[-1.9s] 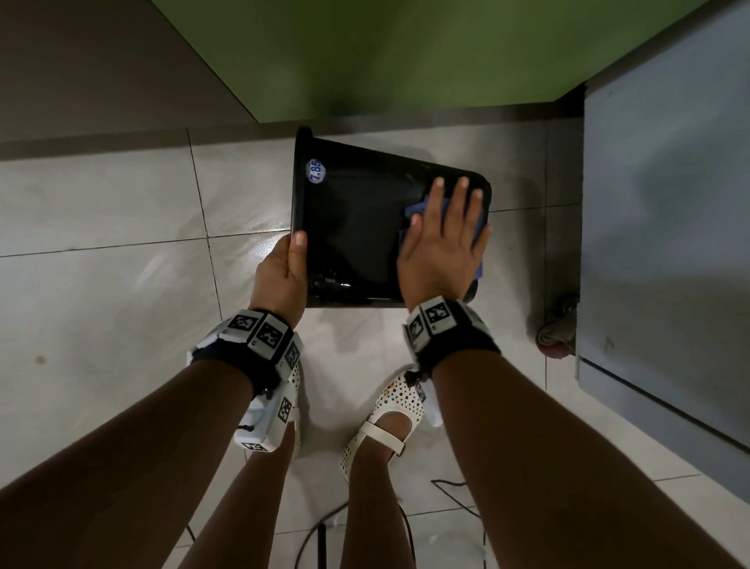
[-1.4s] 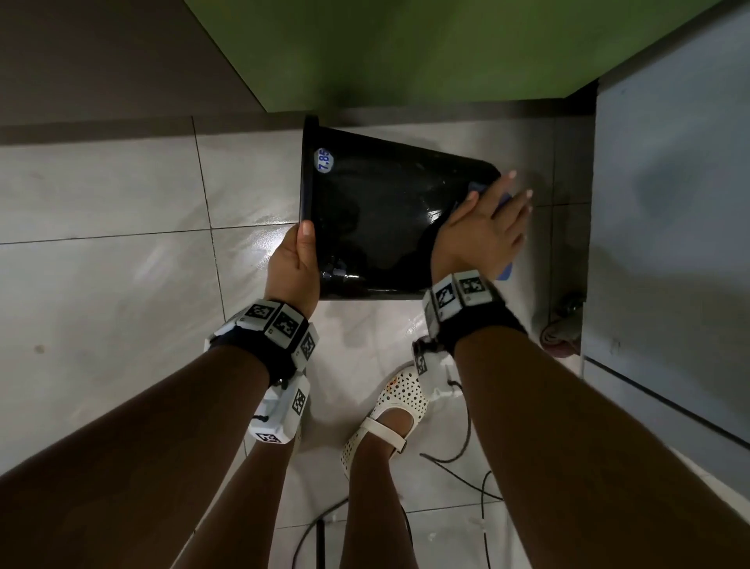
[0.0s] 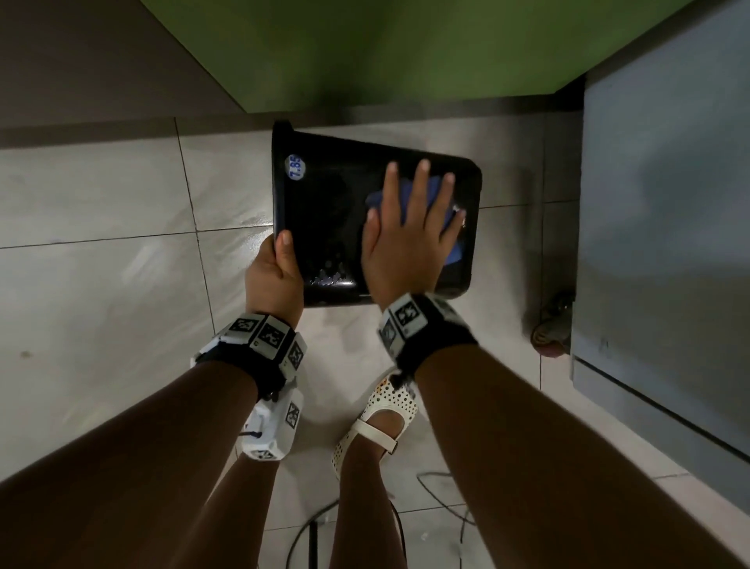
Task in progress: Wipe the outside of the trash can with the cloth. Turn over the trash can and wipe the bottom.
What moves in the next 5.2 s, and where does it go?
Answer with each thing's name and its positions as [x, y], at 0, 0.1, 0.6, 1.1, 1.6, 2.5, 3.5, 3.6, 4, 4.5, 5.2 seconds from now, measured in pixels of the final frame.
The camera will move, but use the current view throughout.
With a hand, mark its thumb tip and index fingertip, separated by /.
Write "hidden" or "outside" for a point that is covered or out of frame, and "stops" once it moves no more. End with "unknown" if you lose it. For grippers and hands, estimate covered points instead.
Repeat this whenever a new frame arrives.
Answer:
black plastic trash can: [369, 219] [370, 226] [367, 227] [353, 214] [386, 208] [382, 229] [377, 224] [374, 225] [382, 223] [392, 225] [371, 242]
blue cloth: [417, 214] [418, 223] [468, 252] [465, 256] [518, 240] [473, 263] [344, 161] [388, 157] [395, 155] [453, 157] [359, 152]
left hand: [281, 228]/[293, 238] [282, 234]/[294, 247] [276, 236]/[281, 235] [234, 190]/[257, 239] [249, 211]/[255, 232] [283, 205]/[343, 227] [296, 195]/[289, 166] [295, 193]/[287, 165] [300, 190]/[291, 157] [309, 191]/[298, 159] [324, 159]/[320, 131]
right hand: [376, 209]/[395, 172] [377, 225]/[396, 184] [482, 220]/[466, 237] [488, 206]/[455, 235] [538, 202]/[518, 225] [482, 196]/[453, 223] [320, 155]/[341, 116] [360, 153]/[382, 111] [352, 149]/[357, 107] [411, 157]/[448, 112] [337, 142]/[331, 78]

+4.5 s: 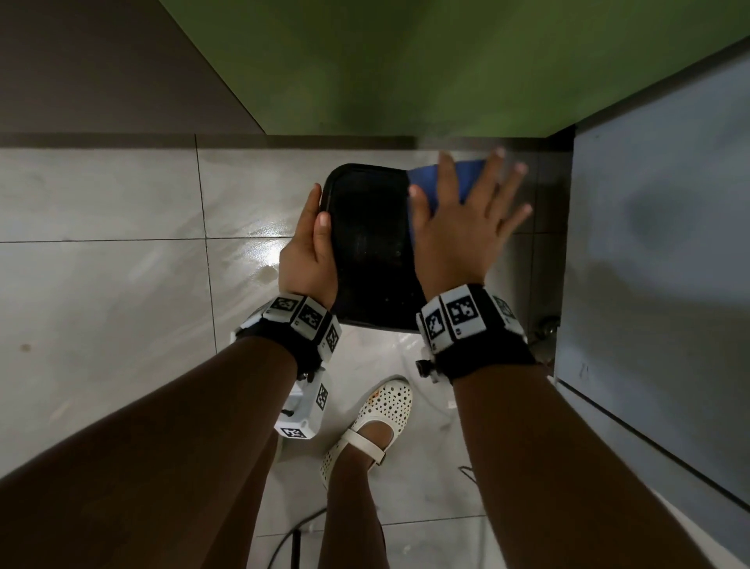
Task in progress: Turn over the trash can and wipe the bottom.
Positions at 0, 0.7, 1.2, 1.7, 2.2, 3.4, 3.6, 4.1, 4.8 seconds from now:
black plastic trash can: [396, 248] [376, 262] [374, 259] [374, 254] [373, 251] [380, 249] [379, 249] [386, 244] [380, 256]
blue cloth: [455, 191] [371, 181] [396, 174] [447, 214] [412, 188] [398, 148] [405, 150] [458, 205] [381, 168]
left hand: [323, 213]/[315, 183] [340, 185]/[337, 160] [337, 181]/[340, 163] [333, 183]/[338, 160] [328, 181]/[335, 159] [351, 173]/[349, 160] [349, 173]/[351, 162] [343, 173]/[346, 167] [326, 176]/[332, 163]
right hand: [417, 189]/[452, 151] [352, 172]/[351, 116] [367, 157]/[374, 138] [435, 197]/[450, 193] [383, 177]/[408, 153] [378, 167]/[367, 131] [368, 165]/[380, 127] [446, 201]/[457, 187] [340, 160]/[350, 134]

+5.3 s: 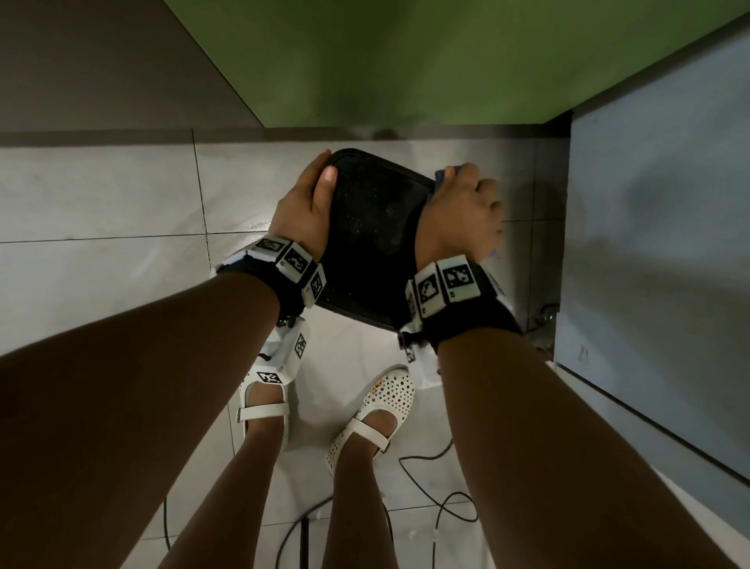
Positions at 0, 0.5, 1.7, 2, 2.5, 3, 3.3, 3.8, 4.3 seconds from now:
blue cloth: [451, 190] [424, 179] [414, 175] [435, 195] [433, 181] [395, 270] [398, 185] [388, 255] [421, 169]
right hand: [447, 167]/[450, 183] [394, 167]/[414, 151] [387, 158]/[396, 152] [430, 186]/[441, 176] [406, 171]/[425, 148] [352, 284]/[372, 241] [360, 197]/[371, 151] [353, 250]/[384, 215] [389, 165]/[410, 125]

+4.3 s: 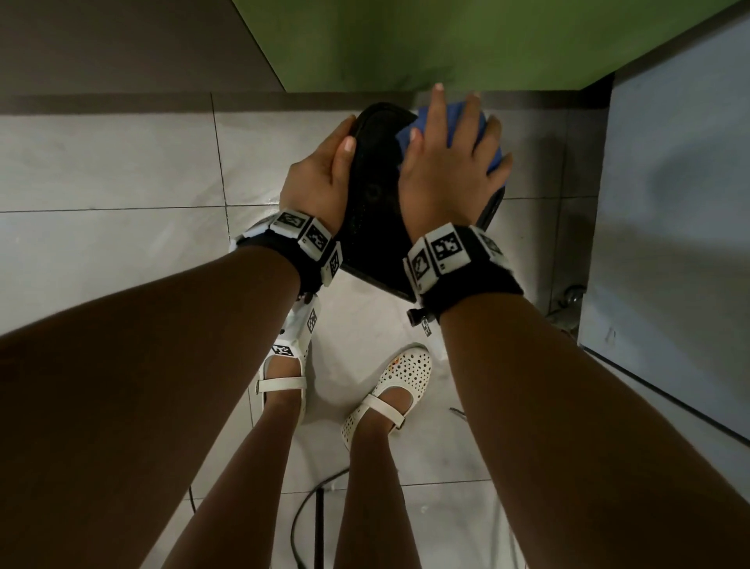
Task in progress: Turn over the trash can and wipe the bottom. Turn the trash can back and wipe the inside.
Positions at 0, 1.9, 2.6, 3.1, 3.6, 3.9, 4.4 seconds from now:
black plastic trash can: [410, 202] [398, 254] [406, 255] [403, 206] [395, 236] [397, 239] [393, 243]
blue cloth: [451, 135] [477, 272] [493, 307] [517, 262] [544, 210] [563, 175] [383, 130]
left hand: [347, 137]/[350, 118] [366, 158]/[367, 220] [360, 328]/[327, 217] [325, 300]/[322, 299] [305, 298]/[309, 269] [300, 142]/[293, 128] [320, 139]/[328, 153]
right hand: [418, 130]/[441, 87] [458, 209]/[452, 247] [488, 287]/[470, 254] unknown

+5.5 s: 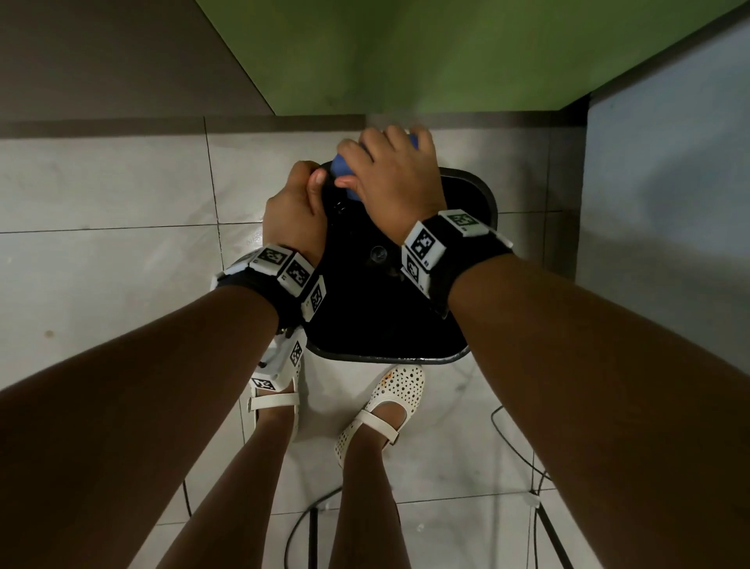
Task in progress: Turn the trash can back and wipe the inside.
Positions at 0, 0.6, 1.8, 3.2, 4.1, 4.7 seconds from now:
blue cloth: [366, 162] [458, 191] [370, 155] [416, 154] [458, 305] [410, 155]
left hand: [316, 165]/[321, 175] [328, 164]/[324, 168] [346, 184]/[334, 176] [320, 169]/[313, 162] [315, 170]/[309, 162] [369, 159]/[362, 131]
right hand: [335, 204]/[349, 203] [451, 190]/[467, 164] [360, 174]/[340, 145] [382, 173]/[387, 126] [458, 298]/[471, 295] [394, 181]/[382, 149]

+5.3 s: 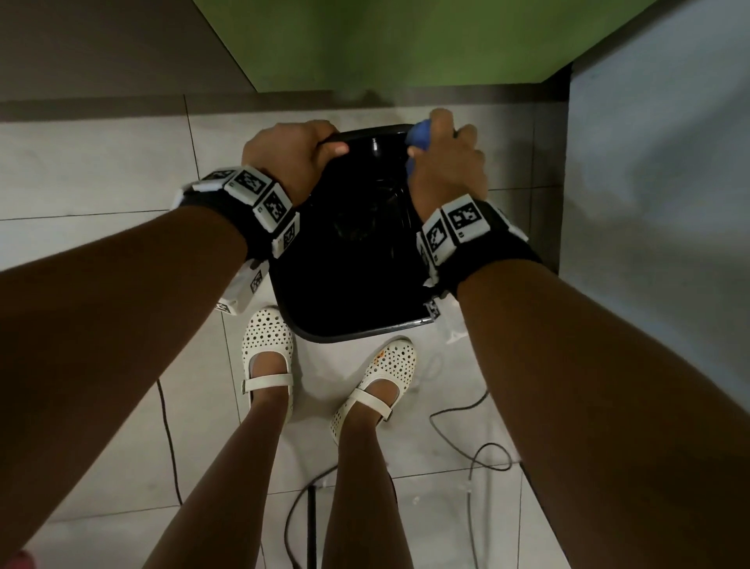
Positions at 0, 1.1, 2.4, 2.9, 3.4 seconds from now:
black plastic trash can: [357, 232] [369, 240] [370, 242] [372, 243] [374, 253]
blue cloth: [422, 141] [452, 209] [387, 142] [434, 164] [459, 234]
left hand: [343, 138]/[335, 143] [309, 173]/[301, 179] [329, 149]/[328, 131] [314, 155]/[323, 147] [313, 162]/[316, 158]
right hand: [416, 155]/[431, 121] [442, 209]/[468, 192] [368, 162]/[361, 121] [424, 179]/[442, 141] [456, 226]/[479, 218]

